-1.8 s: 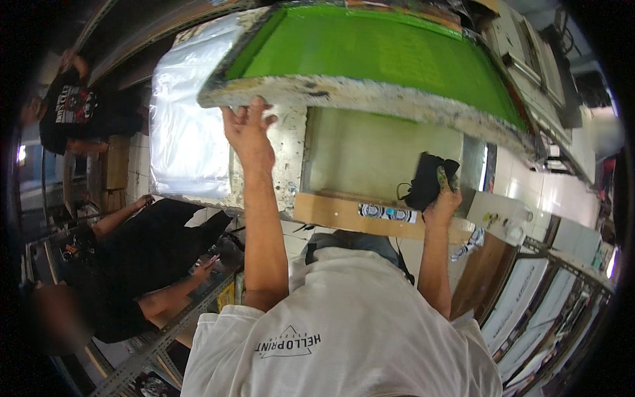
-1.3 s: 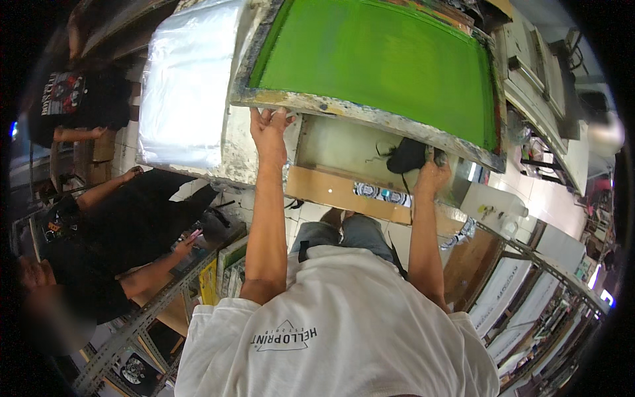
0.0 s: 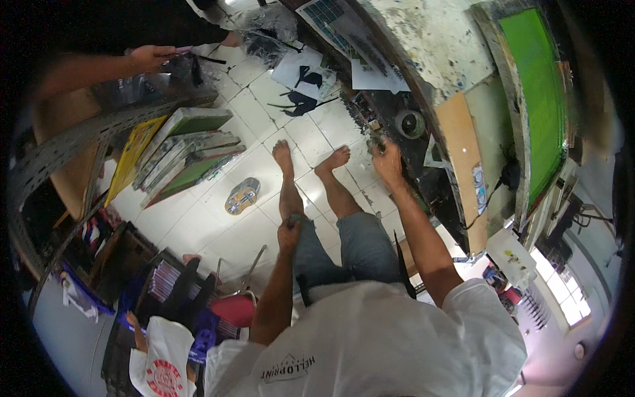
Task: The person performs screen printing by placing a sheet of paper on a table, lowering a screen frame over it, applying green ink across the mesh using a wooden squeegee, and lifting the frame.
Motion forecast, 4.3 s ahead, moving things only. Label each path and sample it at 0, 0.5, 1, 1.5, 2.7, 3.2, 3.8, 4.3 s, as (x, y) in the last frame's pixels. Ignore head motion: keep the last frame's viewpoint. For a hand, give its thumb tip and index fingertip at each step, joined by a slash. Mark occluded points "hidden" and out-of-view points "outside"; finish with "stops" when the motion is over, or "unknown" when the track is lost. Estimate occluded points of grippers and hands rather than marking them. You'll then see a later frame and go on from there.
white paper sheets with black print: (377, 75) (377, 75) (408, 47) (372, 47) (411, 41) (390, 36) (380, 37) (382, 39)
left hand: (300, 222)/(290, 217) (289, 231)/(283, 229) stops
right hand: (372, 144)/(376, 138) (381, 83)/(391, 75) (433, 72)/(440, 66) (355, 71)/(360, 49) (426, 49)/(438, 52) (404, 50)/(416, 42) (406, 51)/(412, 45) (407, 45)/(416, 40)

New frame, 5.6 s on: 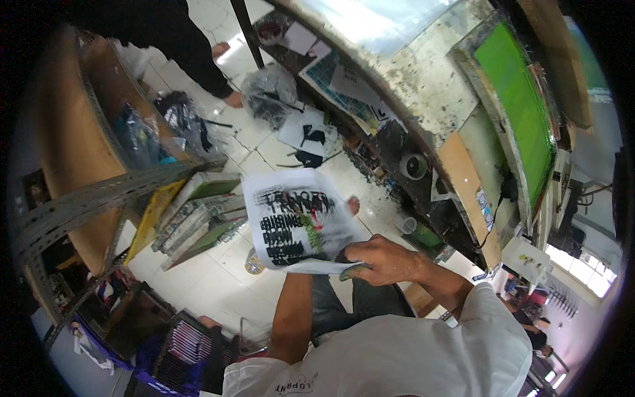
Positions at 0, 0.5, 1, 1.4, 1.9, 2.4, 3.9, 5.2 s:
green mesh screen printing frame: (516, 111) (516, 111) (516, 111) (516, 111) (516, 111) (519, 137) (517, 102) (540, 96)
white paper sheets with black print: (300, 222) (439, 208) (536, 144) (539, 136) (548, 175) (573, 156) (477, 180) (519, 210)
left hand: (277, 204)/(302, 192) (350, 189)/(402, 171) (528, 137)/(523, 114) (538, 93)/(538, 91) (561, 125)/(565, 142) (556, 134)/(566, 149) (518, 14)/(508, 3) unknown
right hand: (348, 266)/(351, 253) (469, 170)/(473, 158) (546, 186)/(553, 141) (549, 169)/(558, 159) (553, 173)/(570, 155) (556, 187)/(563, 192) (491, 194)/(496, 189) (525, 233)/(525, 235)

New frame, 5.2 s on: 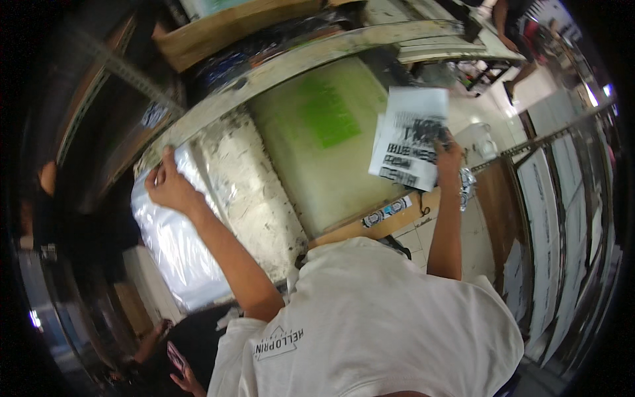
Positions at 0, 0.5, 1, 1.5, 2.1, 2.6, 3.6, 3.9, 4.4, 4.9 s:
green mesh screen printing frame: (293, 62) (276, 68) (275, 69) (287, 62) (282, 67) (280, 68) (275, 72) stops
white paper sheets with black print: (410, 139) (415, 145) (423, 134) (427, 127) (425, 117) (380, 155) (386, 138) (422, 117) (435, 119) (425, 118)
right hand: (436, 138)/(440, 133) (435, 141)/(439, 134) (440, 131)/(445, 124) (445, 124)/(448, 121) (440, 124)/(441, 116) (423, 146)/(418, 134) (418, 145)/(419, 132) (439, 131)/(443, 119) (444, 126)/(446, 122) (445, 123)/(447, 119)

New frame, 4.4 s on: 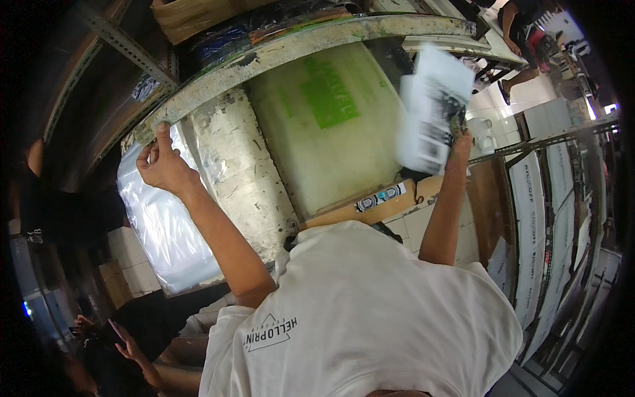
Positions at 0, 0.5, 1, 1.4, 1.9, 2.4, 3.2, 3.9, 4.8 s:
green mesh screen printing frame: (278, 48) (275, 47) (276, 48) (276, 42) (283, 36) (299, 39) (287, 38) (283, 39) (316, 21)
white paper sheets with black print: (435, 109) (424, 108) (419, 110) (409, 125) (414, 133) (412, 134) (428, 122) (406, 117) (291, 136)
left hand: (164, 123)/(152, 144) (162, 123)/(150, 143) (163, 123)/(152, 142) (161, 120)/(150, 140) (138, 122)/(135, 139) (125, 131)/(131, 139) (127, 129)/(133, 137) (132, 128)/(137, 136) (125, 133)/(133, 138)
right hand: (443, 117)/(445, 114) (444, 114)/(446, 111) (445, 114)/(443, 110) (432, 123)/(437, 117) (432, 140)/(435, 136) (418, 142)/(419, 140) (436, 136)/(437, 130) (430, 129)/(430, 126) (383, 10)/outside

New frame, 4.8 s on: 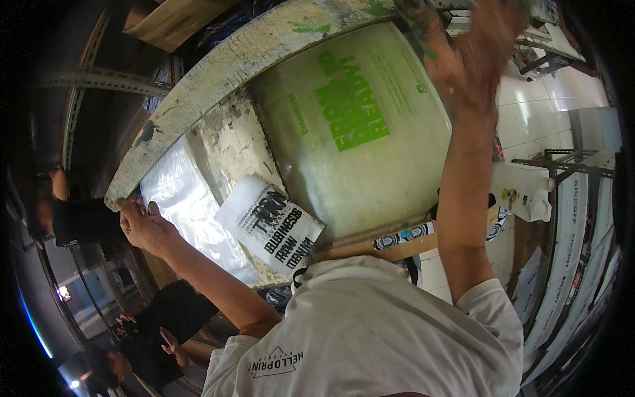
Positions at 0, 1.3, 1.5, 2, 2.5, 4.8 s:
green mesh screen printing frame: (283, 38) (254, 50) (256, 45) (259, 43) (259, 43) hidden
left hand: (119, 206)/(129, 204) (314, 87)/(303, 70) (318, 86)/(307, 70) (321, 81)/(311, 65) (321, 84)/(311, 71) (298, 62)/(290, 53)
right hand: (396, 4)/outside outside outside outside outside unknown

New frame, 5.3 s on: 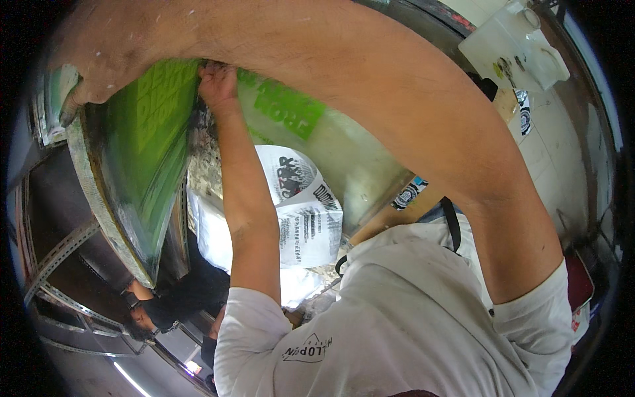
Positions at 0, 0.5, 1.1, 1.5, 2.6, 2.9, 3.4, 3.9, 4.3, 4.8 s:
green mesh screen printing frame: hidden (137, 131) (117, 160) (124, 165) (139, 152) (141, 150) (135, 180) (143, 158) (141, 163) (143, 173)
white paper sheets with black print: (293, 206) (293, 206) (293, 206) (293, 206) (293, 206) (293, 206) (293, 206) (293, 206) (305, 217) (302, 231)
left hand: (204, 63)/(206, 47) (210, 68)/(215, 57) (257, 83)/(236, 80) (266, 92)/(244, 88) (271, 91)/(253, 93) (235, 114)/(228, 110) (156, 269)/(162, 255) (152, 258)/(159, 251) stops

